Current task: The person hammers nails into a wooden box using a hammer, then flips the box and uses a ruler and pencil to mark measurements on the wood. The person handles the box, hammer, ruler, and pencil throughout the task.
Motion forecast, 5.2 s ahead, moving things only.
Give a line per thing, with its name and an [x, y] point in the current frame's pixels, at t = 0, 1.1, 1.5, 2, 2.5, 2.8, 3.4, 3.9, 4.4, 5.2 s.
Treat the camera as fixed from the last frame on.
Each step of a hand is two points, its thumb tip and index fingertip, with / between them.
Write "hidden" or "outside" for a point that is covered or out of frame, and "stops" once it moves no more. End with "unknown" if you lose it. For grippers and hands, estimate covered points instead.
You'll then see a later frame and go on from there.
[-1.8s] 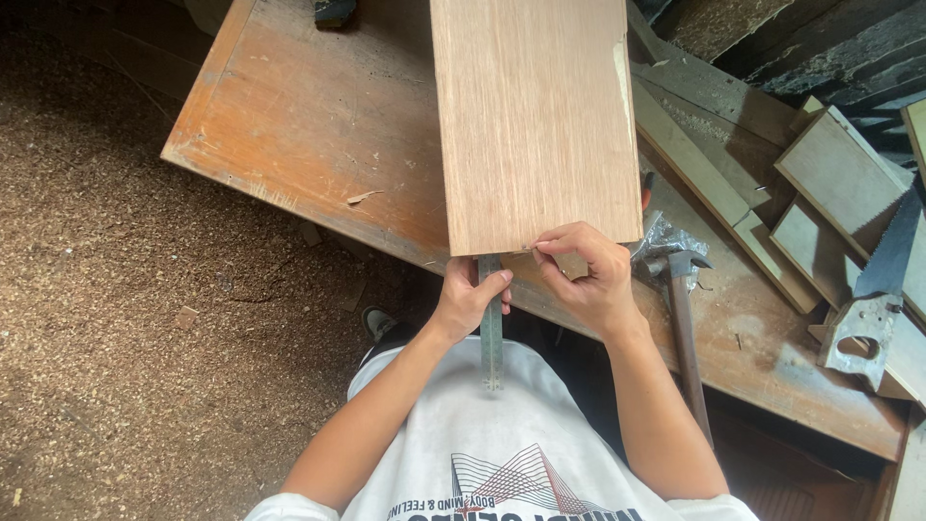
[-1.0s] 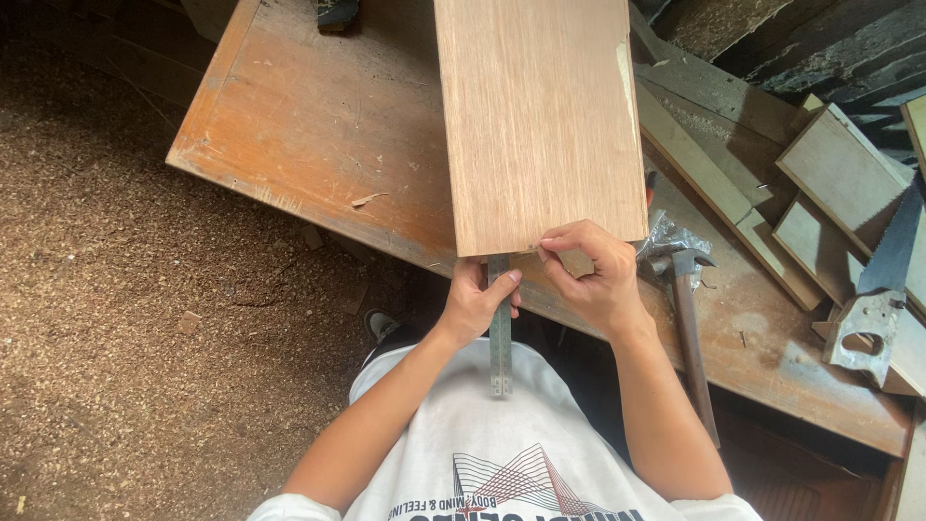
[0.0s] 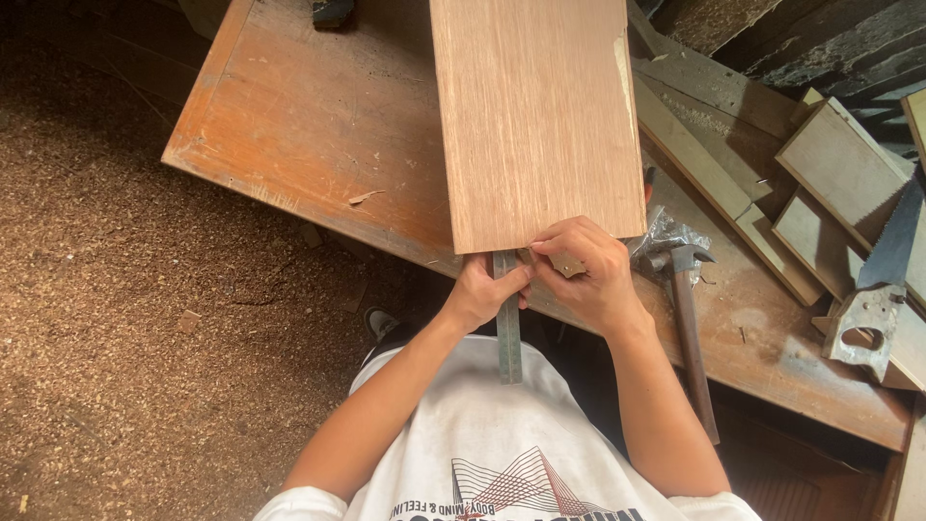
steel ruler: [505, 263] [505, 261] [505, 263] [502, 263] [435, 244] [404, 210] [499, 171] [504, 151] [504, 172] [509, 172]
left hand: [532, 270]/[527, 266] [527, 271]/[527, 268] [528, 267]/[530, 268] [521, 269]/[525, 268] [434, 247]/[440, 223] [414, 230]/[414, 191] [497, 208]/[479, 140] [504, 185]/[513, 142] [507, 211]/[505, 169] [519, 275]/[516, 176]

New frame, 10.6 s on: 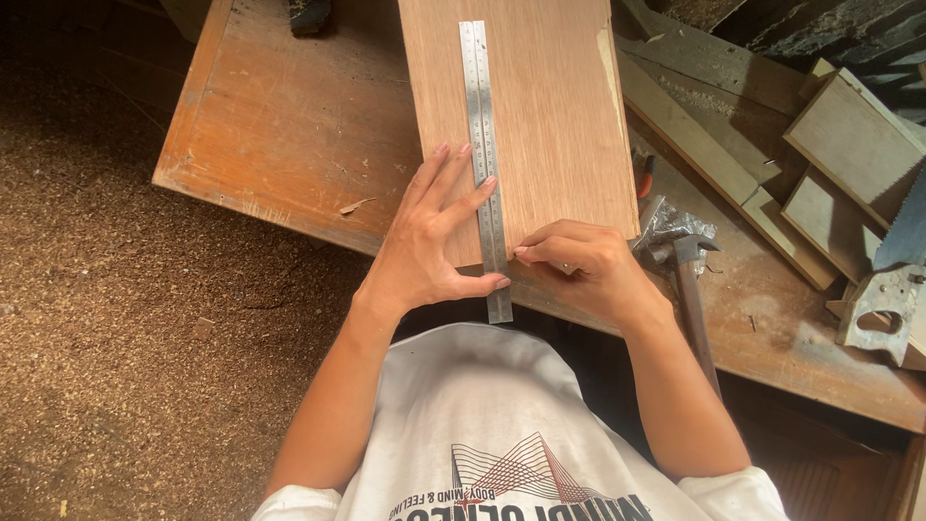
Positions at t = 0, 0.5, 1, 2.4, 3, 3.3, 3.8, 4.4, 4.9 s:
short pencil stub: [515, 258] hidden hidden hidden [527, 197] [514, 160] stops
right hand: [522, 265]/[523, 253] [522, 275]/[519, 258] [518, 274]/[516, 260] [515, 271]/[519, 263] [536, 200]/[539, 188] [510, 165]/[512, 153] stops

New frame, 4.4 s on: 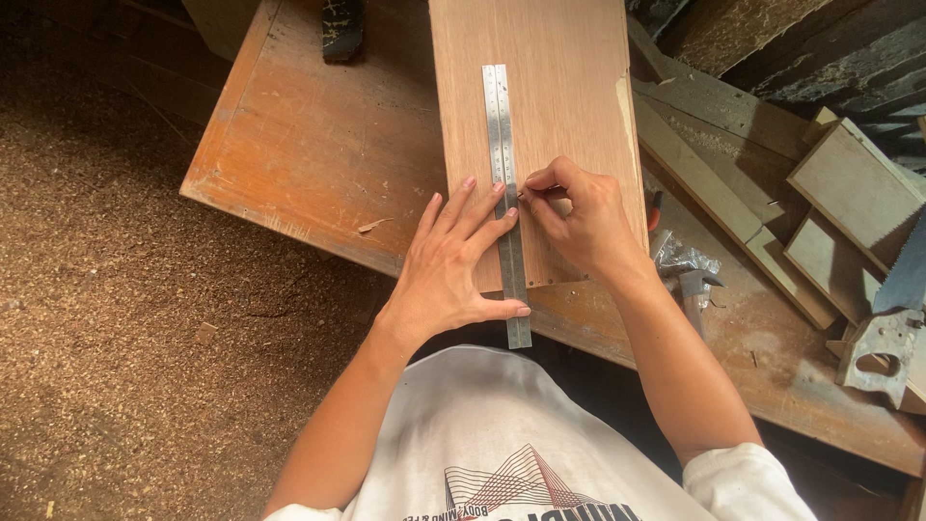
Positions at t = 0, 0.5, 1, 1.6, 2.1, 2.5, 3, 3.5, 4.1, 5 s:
short pencil stub: [537, 192] [537, 193] [535, 195] [535, 195] [520, 203] [521, 181] [523, 213] [516, 143] hidden hidden
right hand: [532, 194]/[538, 186] [533, 194]/[537, 185] [533, 196]/[537, 186] [532, 195]/[536, 186] [525, 211]/[529, 200] [527, 189]/[533, 177] [533, 225]/[535, 213] [521, 150]/[525, 135] [522, 159]/[523, 151] [537, 261]/[525, 237]

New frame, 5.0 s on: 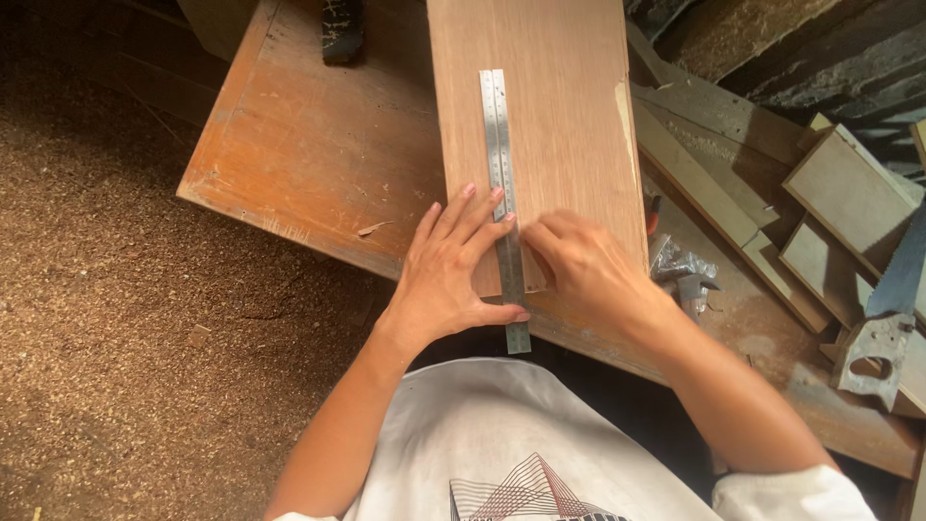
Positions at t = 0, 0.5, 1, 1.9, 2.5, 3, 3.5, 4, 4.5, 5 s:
steel ruler: [505, 210] [509, 210] [509, 210] [509, 208] [509, 215] [508, 225] stops
short pencil stub: hidden hidden hidden [536, 275] [527, 244] [527, 254] [521, 218] [524, 211] [526, 205] [530, 165]
left hand: [524, 322]/[508, 220] [525, 319]/[513, 220] [524, 323]/[511, 219] [524, 319]/[512, 219] [507, 263]/[511, 222] [510, 276]/[510, 173] [504, 278]/[509, 167] stops
right hand: [540, 268]/[529, 243] [546, 256]/[538, 239] [537, 289]/[536, 245] [536, 288]/[534, 280] [531, 254]/[530, 244] [530, 256]/[532, 253] [524, 222]/[528, 216] [528, 259]/[533, 251] [530, 220]/[534, 209] [534, 178]/[535, 174]

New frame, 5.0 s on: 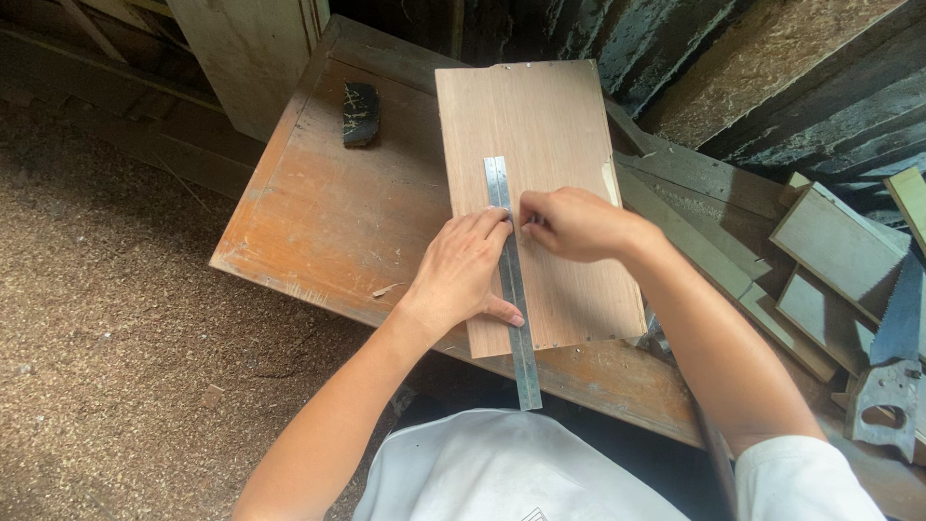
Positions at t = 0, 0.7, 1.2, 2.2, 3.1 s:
short pencil stub: [528, 221] [511, 160] [514, 214] [520, 173] [511, 183]
right hand: [532, 233]/[533, 229] [511, 162]/[519, 158] [518, 219]/[524, 213] [517, 168]/[525, 167] [511, 187]/[518, 183]

